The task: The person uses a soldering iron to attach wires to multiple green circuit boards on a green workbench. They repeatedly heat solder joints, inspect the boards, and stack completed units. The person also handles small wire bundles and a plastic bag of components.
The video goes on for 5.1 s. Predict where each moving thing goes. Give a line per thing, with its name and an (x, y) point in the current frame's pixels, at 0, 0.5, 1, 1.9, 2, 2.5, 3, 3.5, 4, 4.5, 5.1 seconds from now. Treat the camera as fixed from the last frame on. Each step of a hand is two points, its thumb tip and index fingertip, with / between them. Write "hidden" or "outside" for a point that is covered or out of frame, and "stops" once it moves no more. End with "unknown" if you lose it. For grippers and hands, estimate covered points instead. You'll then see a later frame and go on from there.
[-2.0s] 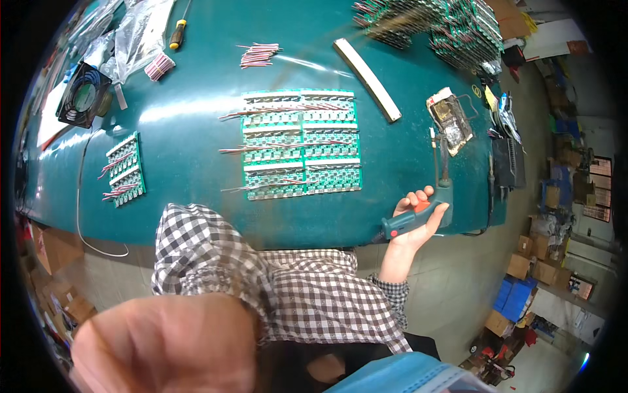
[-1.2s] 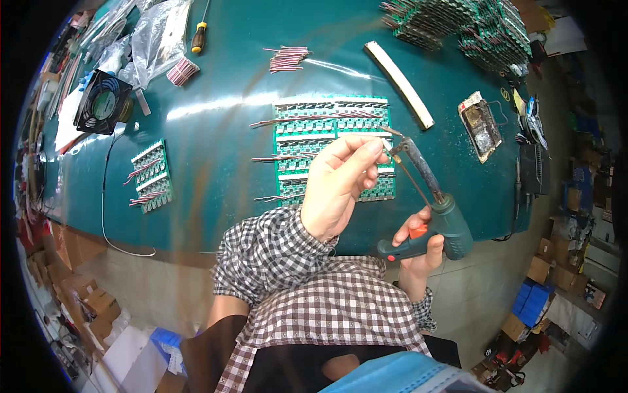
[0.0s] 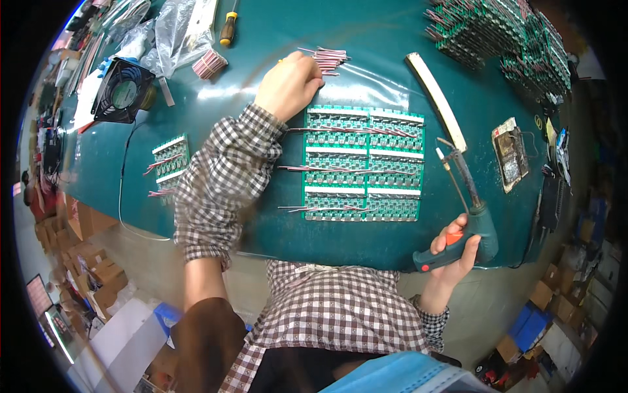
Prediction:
teal soldering gun: (479, 218) (481, 229) (477, 248) (458, 260) (456, 260) (456, 259) (453, 259) (450, 260) stops
left hand: (317, 80)/(313, 75) (317, 73)/(314, 68) (372, 199)/(374, 193) (375, 203)/(374, 200) stops
right hand: (480, 237)/(461, 219) (481, 249)/(463, 227) (475, 266)/(460, 244) (454, 277)/(443, 260) (451, 278)/(441, 261) (449, 277)/(440, 261) (442, 278)/(438, 261) (435, 282)/(437, 263) (437, 280)/(435, 263) (432, 283)/(435, 264) (429, 284)/(435, 265)

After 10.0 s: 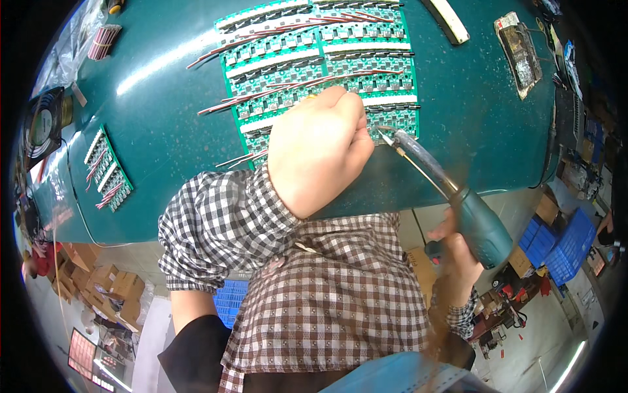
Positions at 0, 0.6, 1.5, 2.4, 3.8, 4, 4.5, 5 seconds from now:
teal soldering gun: (467, 205) (476, 202) (465, 205) (462, 204) (461, 204) (464, 205) (478, 201) (492, 187)
right hand: (441, 236)/(449, 209) (459, 235)/(457, 206) (448, 237)/(447, 209) (445, 236)/(445, 207) (443, 236)/(445, 207) (445, 237)/(448, 207) (464, 231)/(458, 201) (490, 214)/(469, 190)

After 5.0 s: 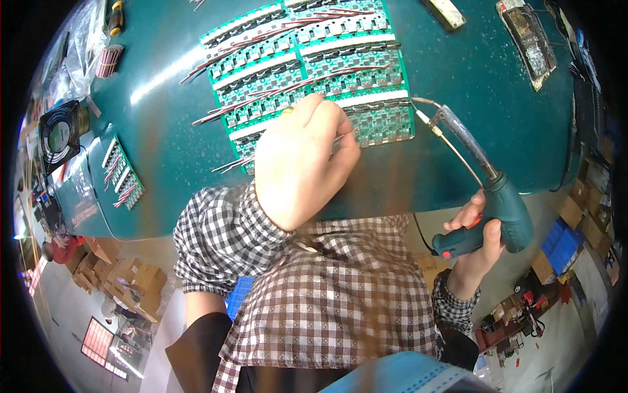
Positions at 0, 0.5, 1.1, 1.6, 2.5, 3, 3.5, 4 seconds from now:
teal soldering gun: (500, 192) (521, 175) (528, 172) (527, 183) (512, 208) (493, 214) (480, 209) (480, 210)
short red, white and black wire: (339, 139) (316, 143) (316, 143) (316, 143) hidden hidden hidden hidden
short red, white and black wire: hidden hidden hidden (302, 34) (349, 129) stops
left hand: (341, 136)/(337, 132) (222, 54)/(222, 42) (220, 2)/(213, 2) (286, 39)/(290, 36) (352, 126)/(348, 122) (356, 128)/(351, 126) stops
right hand: (496, 222)/(476, 193) (523, 200)/(498, 177) (529, 196)/(503, 174) (527, 211)/(502, 180) (499, 244)/(490, 200) (474, 249)/(472, 214) (458, 244)/(460, 208) (454, 246)/(459, 209)

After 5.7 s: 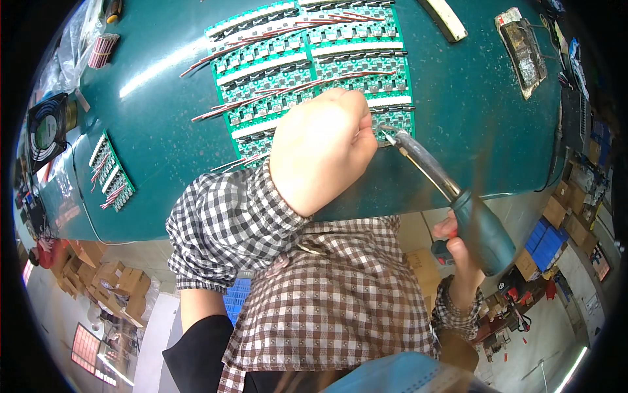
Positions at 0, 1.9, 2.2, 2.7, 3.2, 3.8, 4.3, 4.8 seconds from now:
teal soldering gun: (470, 209) (483, 204) (477, 201) (476, 200) (479, 203) (481, 204) (475, 209) (474, 207)
right hand: (442, 243)/(454, 214) (463, 237)/(467, 205) (460, 233)/(460, 201) (460, 232)/(459, 200) (456, 237)/(460, 204) (464, 237)/(465, 203) (456, 237)/(458, 210) (448, 238)/(454, 220)

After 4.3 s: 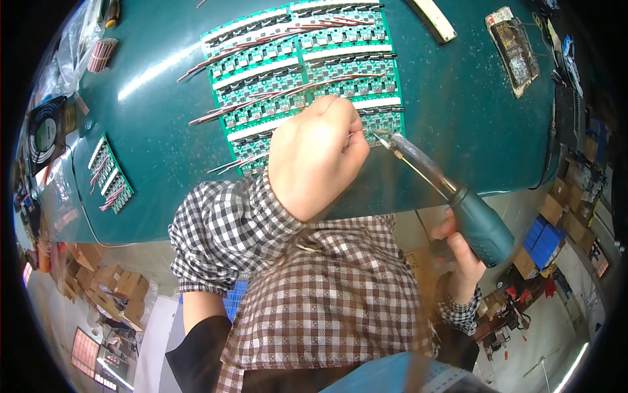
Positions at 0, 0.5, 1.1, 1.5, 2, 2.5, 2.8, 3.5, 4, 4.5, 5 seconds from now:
right hand: (449, 235)/(451, 208) (440, 236)/(447, 218) (436, 237)/(446, 218) (435, 236)/(449, 212) (445, 238)/(451, 211) (447, 239)/(453, 209) (446, 238)/(448, 209) (439, 236)/(447, 221) (439, 237)/(443, 213) (436, 237)/(448, 218) (455, 232)/(457, 208)

